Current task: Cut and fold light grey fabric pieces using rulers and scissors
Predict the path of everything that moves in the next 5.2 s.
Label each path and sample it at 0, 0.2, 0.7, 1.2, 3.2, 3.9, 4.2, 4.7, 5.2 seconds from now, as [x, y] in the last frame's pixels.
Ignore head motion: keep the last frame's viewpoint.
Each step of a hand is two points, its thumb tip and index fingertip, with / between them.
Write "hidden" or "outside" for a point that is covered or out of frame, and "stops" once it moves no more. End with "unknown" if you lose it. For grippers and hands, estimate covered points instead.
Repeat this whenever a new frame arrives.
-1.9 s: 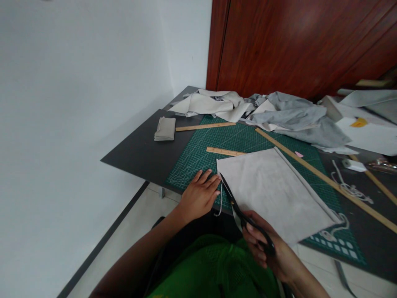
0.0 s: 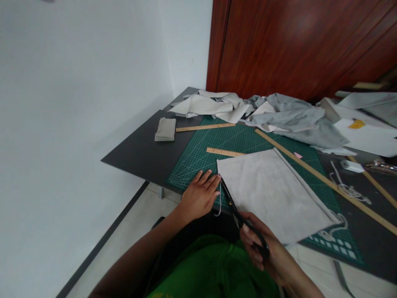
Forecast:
black tailor scissors: [239, 219] [239, 218] [238, 219] [239, 218] [248, 239] [244, 231] stops
light grey fabric piece: [274, 193] [274, 193] [274, 193] [274, 192] [288, 210] stops
left hand: [218, 193]/[221, 179] [218, 193]/[221, 181] [218, 193]/[221, 181] [216, 185]/[221, 172] [218, 195]/[227, 187] stops
right hand: [242, 224]/[236, 218] [242, 224]/[237, 218] [240, 225]/[237, 218] [242, 225]/[236, 219] [258, 259]/[247, 243] [246, 237]/[239, 227] [244, 237]/[238, 226] stops

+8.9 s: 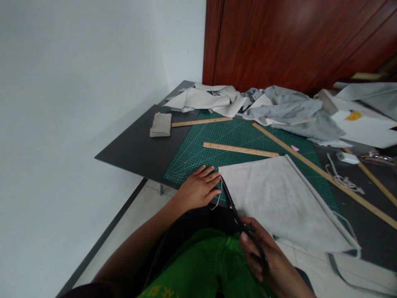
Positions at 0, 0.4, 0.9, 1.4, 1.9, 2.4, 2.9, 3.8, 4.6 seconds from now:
black tailor scissors: [239, 223] [239, 223] [239, 220] [239, 218] [238, 218] [237, 215] [235, 213] [235, 214] [269, 201]
left hand: [220, 192]/[223, 179] [220, 192]/[223, 180] [220, 192]/[223, 180] [220, 191]/[223, 179] [220, 192]/[222, 179] [219, 192]/[223, 179] [219, 192]/[223, 179] [225, 190]/[223, 179] [220, 178]/[224, 171]
right hand: [241, 231]/[236, 221] [239, 233]/[235, 222] [243, 227]/[237, 220] [241, 225]/[236, 218] [239, 224]/[235, 216] [240, 221]/[235, 216] [238, 219]/[232, 214] [237, 221]/[231, 213] [260, 209]/[261, 194]

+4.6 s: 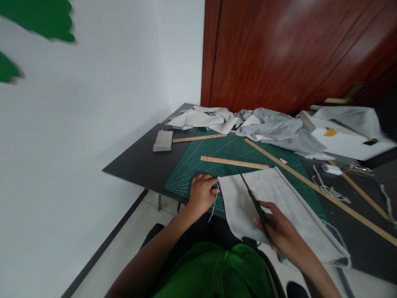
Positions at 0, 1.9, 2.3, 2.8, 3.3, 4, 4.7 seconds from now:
black tailor scissors: [258, 208] [267, 191] [264, 186] [296, 178] [293, 180] [300, 179] [287, 180]
light grey fabric piece: [275, 209] [265, 207] [259, 205] [245, 188] [243, 183] [219, 174] [231, 181]
left hand: [216, 189]/[220, 182] [228, 204]/[230, 205] [229, 193]/[229, 188] [219, 163]/[222, 159] [217, 156]/[221, 152] [195, 157]/[190, 158] [212, 170]/[210, 162]

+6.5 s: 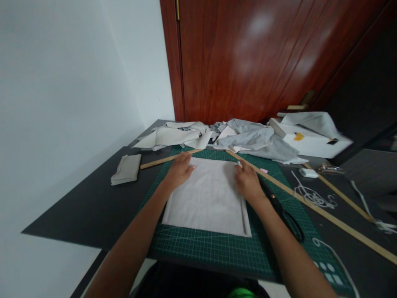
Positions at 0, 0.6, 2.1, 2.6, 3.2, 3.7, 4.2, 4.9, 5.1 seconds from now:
light grey fabric piece: [208, 195] [209, 195] [211, 191] [211, 190] [215, 150] [211, 204] [216, 205] stops
left hand: [192, 167]/[192, 156] [191, 171]/[184, 160] [178, 170]/[177, 172] [177, 165]/[176, 171] [176, 150]/[174, 152] [183, 167]/[176, 177] [193, 167]/[190, 165] [182, 167]/[180, 168] [181, 167]/[181, 166]
right hand: [235, 176]/[232, 168] [236, 178]/[241, 169] [243, 178]/[246, 183] [244, 174]/[246, 177] [261, 160]/[252, 160] [245, 191]/[253, 199] [237, 173]/[240, 176] [248, 175]/[248, 174] [232, 177]/[231, 168]

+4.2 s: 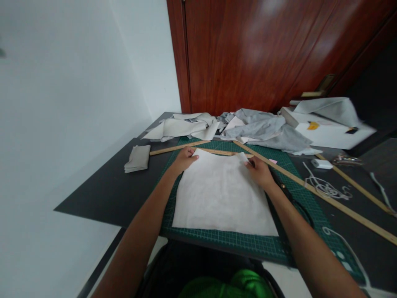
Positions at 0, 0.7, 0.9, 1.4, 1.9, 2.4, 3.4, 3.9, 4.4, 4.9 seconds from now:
left hand: [199, 156]/[196, 155] [188, 157]/[187, 157] [188, 156]/[187, 155] [187, 155]/[187, 148] [208, 167]/[194, 156] [211, 167]/[198, 154] [204, 166]/[196, 154] [184, 181]/[178, 168] [193, 232]/[194, 221] [210, 232]/[195, 218]
right hand: [244, 162]/[247, 166] [254, 165]/[254, 164] [238, 166]/[238, 157] [231, 169]/[238, 160] [250, 162]/[250, 159] [250, 162]/[251, 160] [226, 168]/[238, 158] [230, 168]/[238, 155] [233, 237]/[228, 217] [241, 215]/[232, 215]

